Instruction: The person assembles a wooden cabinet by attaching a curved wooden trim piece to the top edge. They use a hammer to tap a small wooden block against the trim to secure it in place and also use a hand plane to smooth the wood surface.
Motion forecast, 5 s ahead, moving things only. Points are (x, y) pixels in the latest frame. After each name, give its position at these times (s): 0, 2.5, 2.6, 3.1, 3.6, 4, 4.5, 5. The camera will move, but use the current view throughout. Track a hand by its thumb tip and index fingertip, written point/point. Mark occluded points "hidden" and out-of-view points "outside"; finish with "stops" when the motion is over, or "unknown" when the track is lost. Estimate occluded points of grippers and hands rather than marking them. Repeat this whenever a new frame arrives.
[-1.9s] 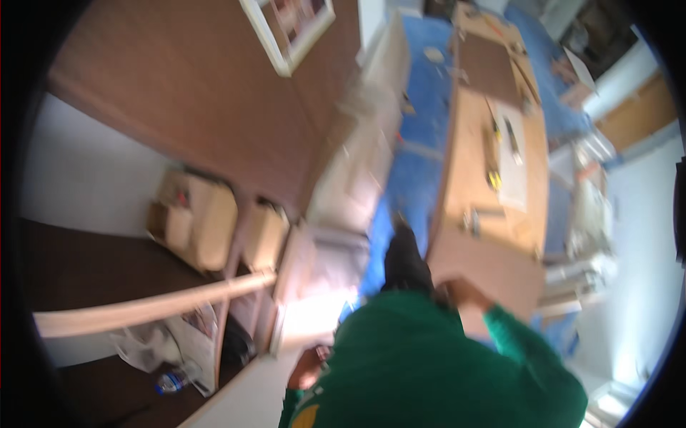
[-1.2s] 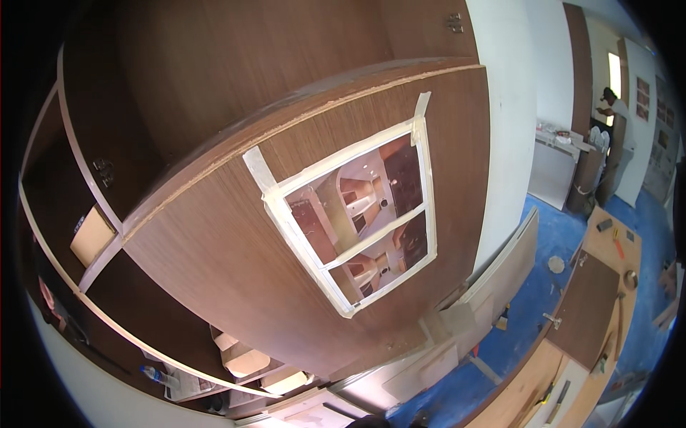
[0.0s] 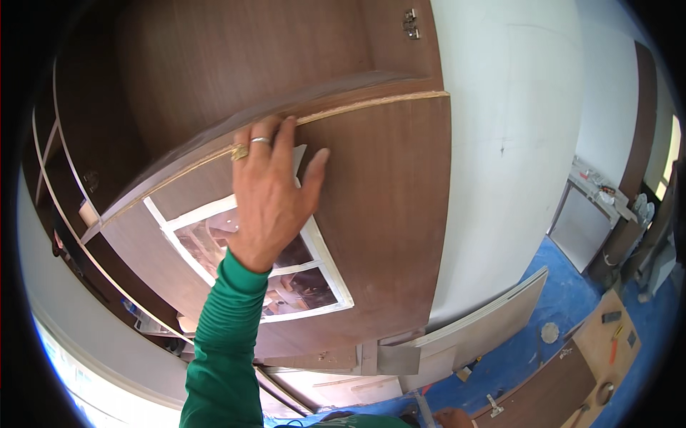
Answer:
wooden hand plane with teal blade: hidden hidden hidden (350, 408) (228, 373) (137, 278) (95, 221) (107, 221)
left hand: (315, 153)/(294, 119) (294, 301)/(285, 282) (355, 357)/(353, 336) (354, 419)/(374, 394) (229, 368)/(240, 359) (112, 313)/(85, 287) (95, 240)/(89, 219) (111, 240)/(96, 218)
right hand: (436, 417)/(438, 416) outside outside (403, 419)/(403, 401) (261, 408)/(240, 361) (165, 316)/(148, 262) (108, 238)/(106, 198) (124, 232)/(111, 200)

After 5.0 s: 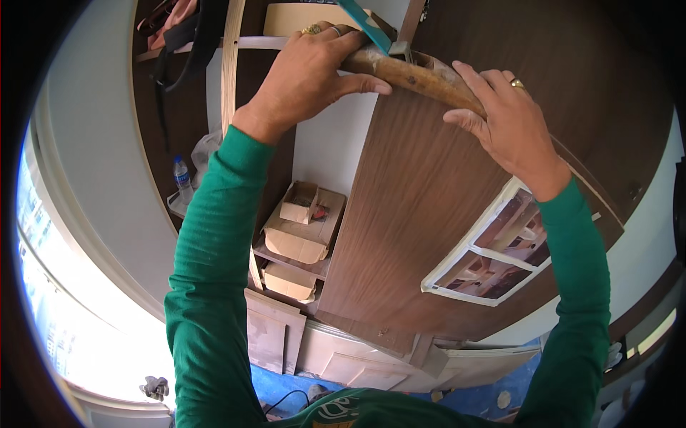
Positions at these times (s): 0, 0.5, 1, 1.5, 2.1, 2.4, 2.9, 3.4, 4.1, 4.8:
wooden hand plane with teal blade: (413, 73) (384, 66) (427, 82) (416, 60) (413, 57) (420, 63) (472, 93) (425, 62) (528, 127) (382, 62)
left hand: (384, 95)/(367, 42) (330, 29)/(313, 34) (368, 33)/(358, 46) (372, 18)/(343, 42) (360, 11)/(337, 45) (363, 17)/(340, 48) (428, 36)/(397, 59) (366, 26)/(344, 35) (505, 85)/(481, 94) (317, 18)/(302, 30)
right hand: (447, 119)/(463, 72) (421, 110)/(451, 92) (465, 123)/(489, 108) (464, 91)/(477, 86) (448, 87)/(462, 74) (449, 92)/(464, 77) (493, 121)/(501, 100) (455, 93)/(472, 78) (545, 159)/(555, 132) (426, 104)/(448, 84)

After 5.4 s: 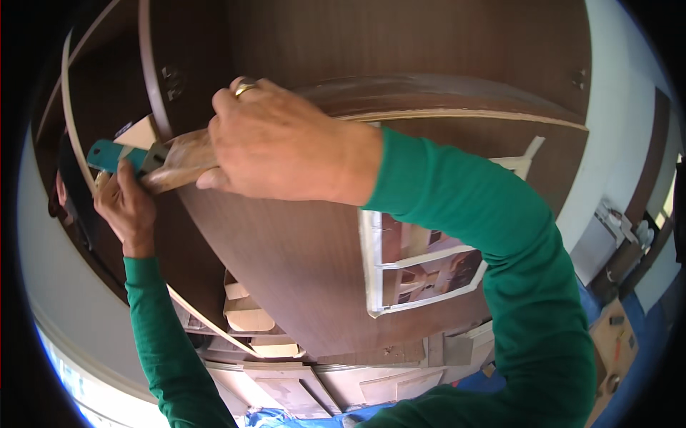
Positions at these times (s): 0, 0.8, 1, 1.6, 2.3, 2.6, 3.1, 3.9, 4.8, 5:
wooden hand plane with teal blade: (180, 163) (178, 157) (217, 143) (282, 297) outside outside (516, 407) (500, 391) (489, 395) (479, 405)
claw hammer with wooden handle: hidden hidden hidden hidden hidden hidden hidden (589, 416) outside (542, 402)
left hand: (125, 159)/(135, 178) (129, 146)/(138, 157) (153, 139)/(156, 162) (209, 304)/(221, 320) (452, 372)/(435, 393) (480, 409)/outside (494, 426)/(499, 422) (497, 396)/(490, 394) (492, 398)/(478, 397) (478, 402)/(469, 399)
right hand: (213, 185)/(244, 138) (239, 183)/(267, 133) (278, 149)/(303, 110) (373, 310)/(351, 242) outside outside outside/(499, 425) outside outside (517, 425)/(519, 421)

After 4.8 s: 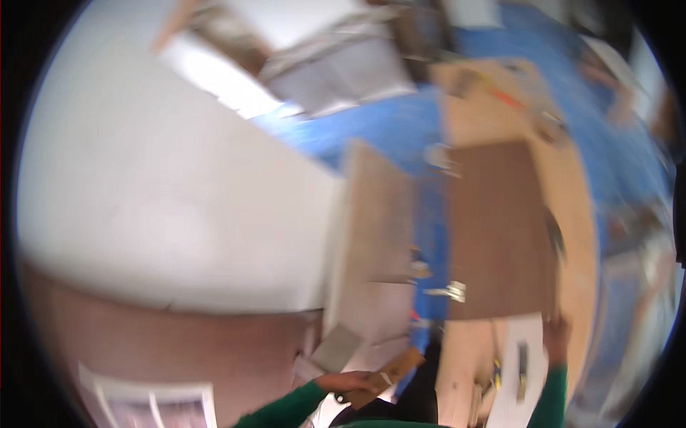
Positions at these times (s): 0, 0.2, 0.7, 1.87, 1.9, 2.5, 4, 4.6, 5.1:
wooden hand plane with teal blade: (384, 379) (382, 397) outside outside outside outside outside outside outside
claw hammer with wooden handle: (558, 273) (428, 365) outside outside outside outside outside outside outside
left hand: (377, 391)/(381, 384) (368, 407)/(373, 395) outside outside outside outside outside outside outside
right hand: (542, 320)/(544, 320) (439, 392)/(444, 376) outside outside outside outside outside outside outside

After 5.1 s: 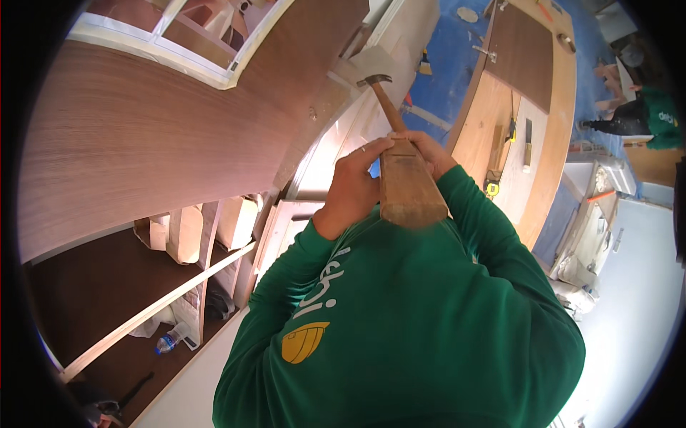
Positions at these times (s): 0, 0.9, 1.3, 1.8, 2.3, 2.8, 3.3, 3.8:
wooden hand plane with teal blade: (407, 182) (378, 121) (374, 106) (389, 96) (385, 80) (395, 82) (387, 77) (401, 77)
claw hammer with wooden handle: (390, 112) (485, 195) (457, 187) (455, 183) (453, 183) (447, 153) (436, 164) (450, 181)
left hand: (395, 177)/(391, 141) (381, 110)/(387, 114) (381, 98)/(397, 105) (392, 86)/(407, 98) (386, 80)/(405, 92) (365, 73)/(407, 87) (385, 93)/(398, 98) (403, 57)/(411, 21)
right hand: (394, 135)/(386, 143) (451, 208)/(455, 220) (446, 205)/(451, 221) (448, 195)/(447, 200) (453, 194)/(448, 200) (449, 162)/(455, 160) (448, 177)/(449, 182) (455, 191)/(450, 210)

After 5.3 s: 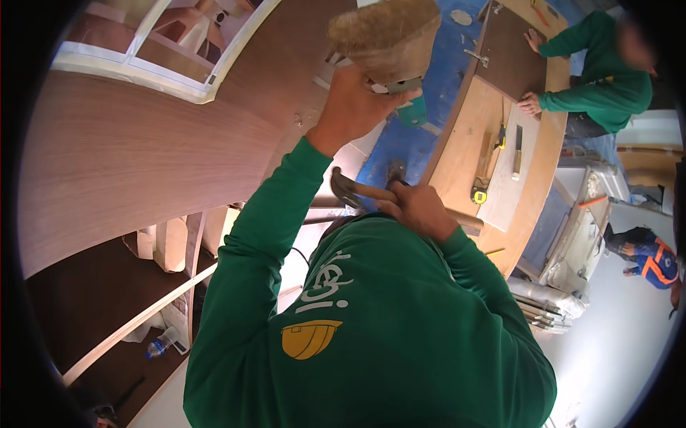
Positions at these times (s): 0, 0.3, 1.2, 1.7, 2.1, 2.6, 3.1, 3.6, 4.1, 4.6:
wooden hand plane with teal blade: (388, 45) (311, 29) (369, 81) (359, 83) (370, 92) (378, 94) (368, 109) (331, 151) (349, 113) (392, 63)
claw hammer with wooden handle: (370, 192) (462, 173) (442, 182) (439, 192) (406, 183) (436, 178) (403, 174) (425, 191) (422, 178) (453, 138)
left hand: (414, 97)/(407, 67) (371, 68)/(366, 42) (352, 72)/(336, 22) (371, 84)/(376, 83) (377, 96)/(386, 98) (368, 91)/(393, 103) (344, 114)/(374, 127) (334, 170)/(336, 170) (362, 159)/(363, 143) (408, 87)/(410, 72)
right hand: (389, 198)/(400, 191) (453, 186)/(450, 195) (441, 197)/(442, 214) (438, 204)/(436, 216) (414, 202)/(420, 202) (438, 190)/(441, 201) (412, 189)/(422, 193) (426, 207)/(427, 219) (423, 188)/(425, 201) (450, 147)/(451, 158)

